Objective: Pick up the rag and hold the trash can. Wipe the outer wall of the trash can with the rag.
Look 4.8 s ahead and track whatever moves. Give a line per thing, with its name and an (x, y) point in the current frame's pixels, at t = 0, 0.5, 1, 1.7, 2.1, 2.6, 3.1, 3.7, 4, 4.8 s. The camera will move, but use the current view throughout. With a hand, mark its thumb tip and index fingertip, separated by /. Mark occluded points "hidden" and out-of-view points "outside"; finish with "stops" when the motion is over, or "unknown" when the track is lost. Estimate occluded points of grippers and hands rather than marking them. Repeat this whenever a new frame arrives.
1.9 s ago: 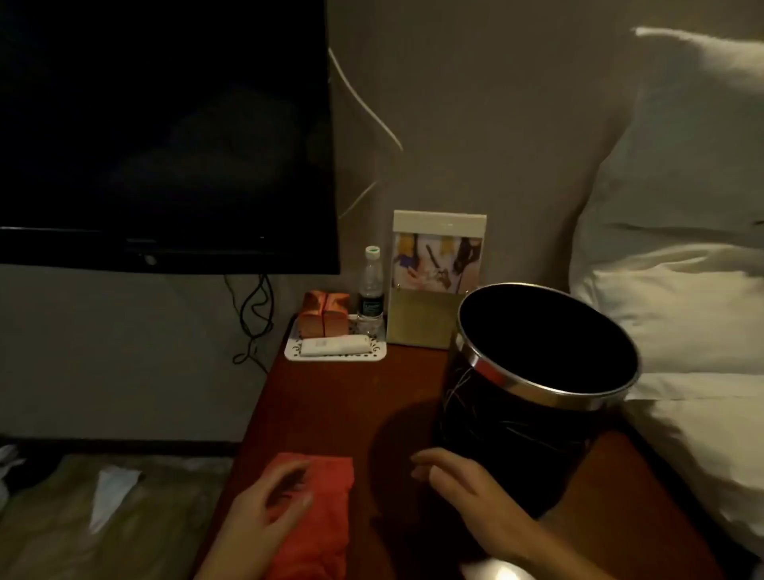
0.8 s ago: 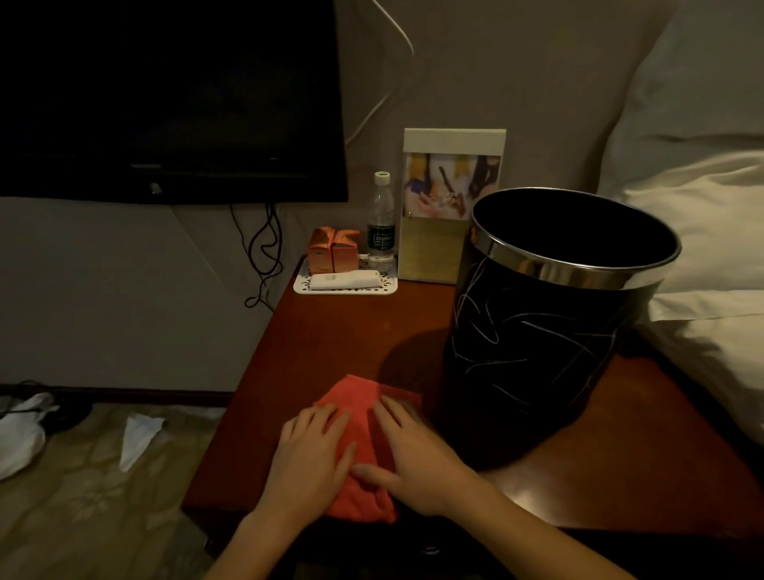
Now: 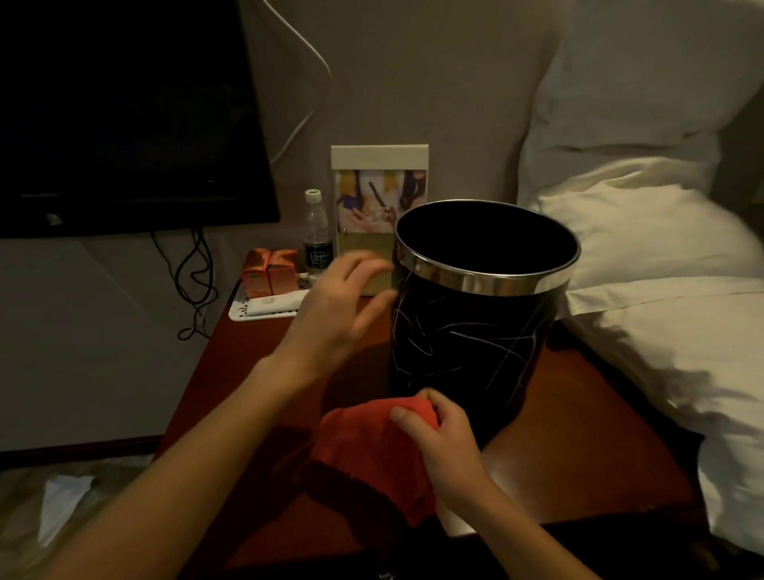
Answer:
red rag: (380, 452) (408, 433) (393, 430) (464, 385) (459, 356) (379, 310) (384, 335) (382, 368) (397, 385) (384, 337)
black trash can with silver rim: (475, 311) (461, 304) (365, 305) (337, 314) (345, 321) (339, 320) (343, 321) stops
left hand: (397, 288)/(397, 263) (440, 269)/(406, 276) (331, 269)/(306, 283) (370, 274)/(373, 279) (381, 276)/(380, 298) (375, 272)/(371, 293) (374, 270)/(370, 298) (382, 279)/(382, 299) (375, 281)/(382, 292) (383, 270)/(375, 295)
right hand: (391, 410)/(406, 423) (426, 391)/(439, 408) (420, 386)/(431, 404) (494, 346)/(493, 353) (476, 333)/(483, 318) (362, 321)/(378, 284) (377, 339)/(388, 299) (369, 368)/(379, 342) (400, 376)/(406, 346) (380, 332)/(395, 304)

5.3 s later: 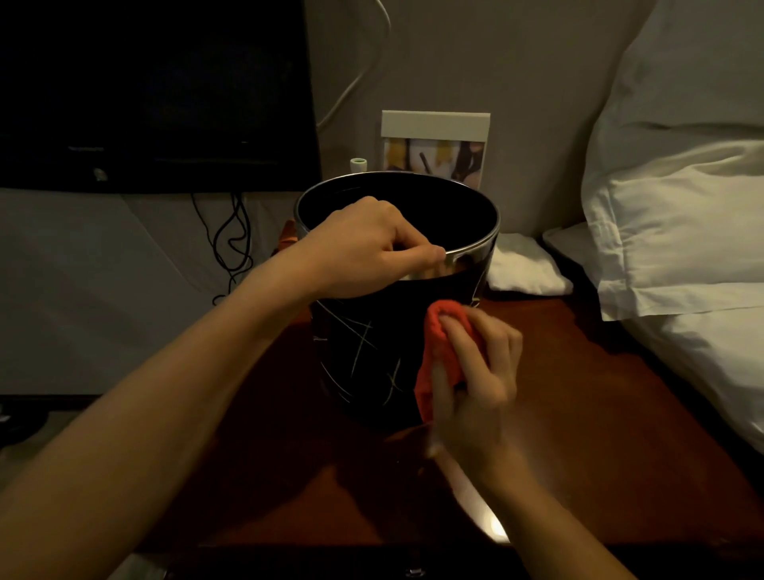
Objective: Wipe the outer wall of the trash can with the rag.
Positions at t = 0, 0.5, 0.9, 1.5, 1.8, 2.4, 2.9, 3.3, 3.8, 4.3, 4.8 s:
red rag: (442, 349) (431, 374) (463, 318) (424, 350) (443, 314) (456, 316) (468, 315) (461, 323) (464, 307) (460, 308) (450, 327)
left hand: (447, 246)/(442, 270) (439, 245)/(431, 269) (452, 246)/(444, 265) (434, 239)/(441, 253) (430, 242)/(430, 253) (424, 241)/(421, 251) (420, 244)/(423, 250) (470, 242)/(434, 258) (443, 228)/(415, 259) (430, 230)/(404, 263) (424, 231)/(398, 267)
right hand: (441, 336)/(444, 307) (425, 364)/(430, 338) (467, 312)/(469, 279) (416, 346)/(424, 315) (436, 305)/(445, 276) (450, 305)/(459, 278) (462, 305)/(467, 272) (445, 333)/(466, 285) (446, 293)/(467, 264) (445, 300)/(458, 271) (437, 316)/(448, 285)

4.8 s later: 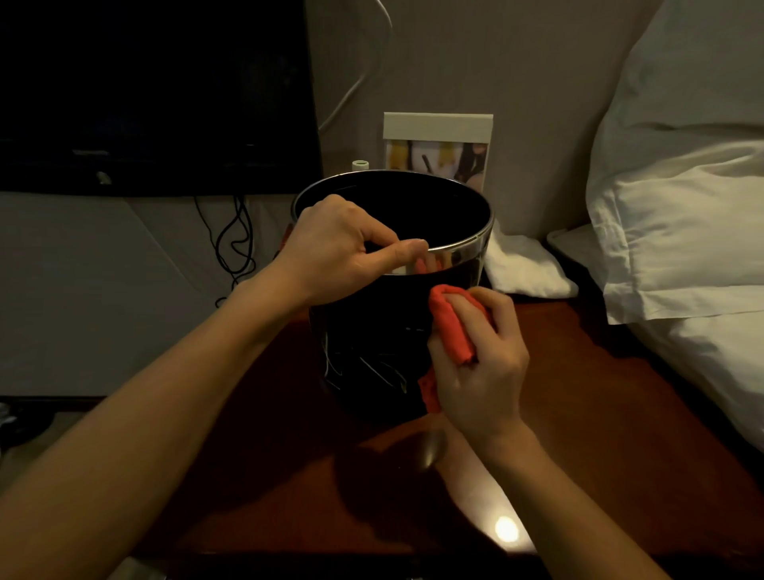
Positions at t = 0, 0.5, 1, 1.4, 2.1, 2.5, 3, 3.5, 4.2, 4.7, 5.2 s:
red rag: (451, 332) (459, 307) (455, 346) (466, 326) (440, 369) (446, 344) (426, 351) (461, 329) (453, 359) (469, 325) (465, 317)
left hand: (424, 235)/(398, 272) (419, 232)/(382, 269) (406, 230)/(375, 269) (443, 244)/(436, 249) (431, 242)/(435, 241) (431, 243)/(434, 245) (429, 244)/(434, 245) (426, 245)/(427, 245) (424, 245)/(419, 249) (446, 247)/(430, 258) (436, 241)/(431, 256)
right hand: (438, 321)/(449, 289) (445, 302)/(456, 273) (444, 334)/(450, 303) (452, 316)/(462, 285) (426, 355)/(436, 325) (429, 341)/(438, 311) (412, 342)/(422, 311) (443, 327)/(454, 297) (438, 349)/(446, 317) (453, 319)/(462, 287) (451, 306)/(464, 274)

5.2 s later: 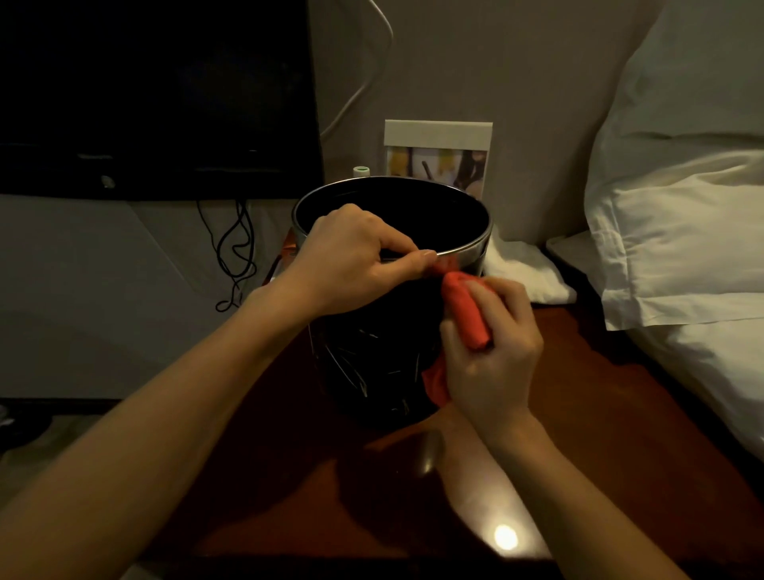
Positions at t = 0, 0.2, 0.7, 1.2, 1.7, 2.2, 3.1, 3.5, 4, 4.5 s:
red rag: (463, 321) (441, 366) (446, 363) (454, 360) (459, 342) (479, 310) (454, 348) (466, 319) (469, 314) (457, 356)
left hand: (434, 246)/(430, 260) (432, 243)/(425, 262) (433, 246)/(426, 262) (430, 249)/(431, 258) (419, 250)/(417, 259) (461, 258)/(425, 268) (425, 252)/(408, 268) (423, 252)/(407, 267) (423, 254)/(394, 273) (414, 245)/(387, 272)
right hand: (449, 310)/(463, 279) (425, 358)/(435, 324) (431, 355)/(441, 324) (441, 350)/(453, 319) (443, 339)/(455, 308) (468, 302)/(478, 271) (438, 343)/(448, 312) (451, 311)/(459, 283) (458, 305)/(466, 276) (446, 344)/(455, 314)

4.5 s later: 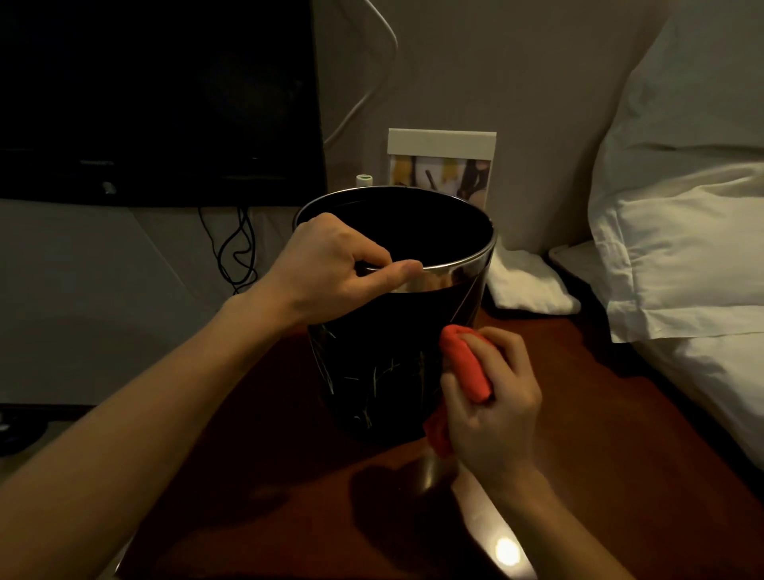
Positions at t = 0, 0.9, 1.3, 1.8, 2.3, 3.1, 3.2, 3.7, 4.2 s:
red rag: (463, 371) (481, 313) (459, 355) (436, 377) (447, 382) (466, 344) (457, 362) (463, 360) (463, 337)
left hand: (421, 258)/(392, 284) (432, 253)/(395, 283) (431, 252)/(388, 285) (431, 253)/(393, 290) (412, 255)/(386, 281) (424, 258)/(409, 281) stops
right hand: (452, 359)/(461, 328) (470, 305)/(478, 273) (446, 345)/(454, 313) (425, 363)/(434, 332) (430, 375)/(435, 342) (452, 336)/(460, 303) (441, 356)/(449, 324) (447, 350)/(455, 320) (446, 335)/(457, 302)

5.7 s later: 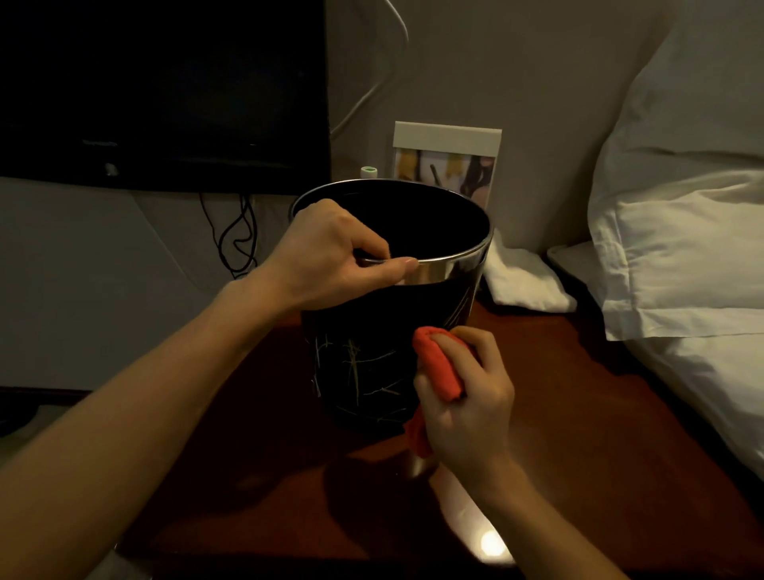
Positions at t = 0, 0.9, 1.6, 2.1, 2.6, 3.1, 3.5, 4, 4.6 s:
red rag: (437, 371) (441, 362) (428, 382) (424, 385) (446, 374) (449, 371) (458, 358) (442, 339) (445, 338)
left hand: (419, 251)/(397, 274) (429, 251)/(386, 280) (425, 250)/(383, 280) (424, 249)/(386, 279) (426, 248)/(388, 279) (425, 249)/(393, 279) (458, 258)/(430, 268) (431, 253)/(414, 270) (432, 253)/(417, 272)
right hand: (422, 362)/(430, 329) (425, 357)/(437, 326) (412, 372)/(423, 342) (408, 368)/(419, 339) (434, 363)/(443, 330) (438, 360)/(446, 329) (442, 353)/(449, 321) (426, 326)/(437, 296) (434, 324)/(444, 296)

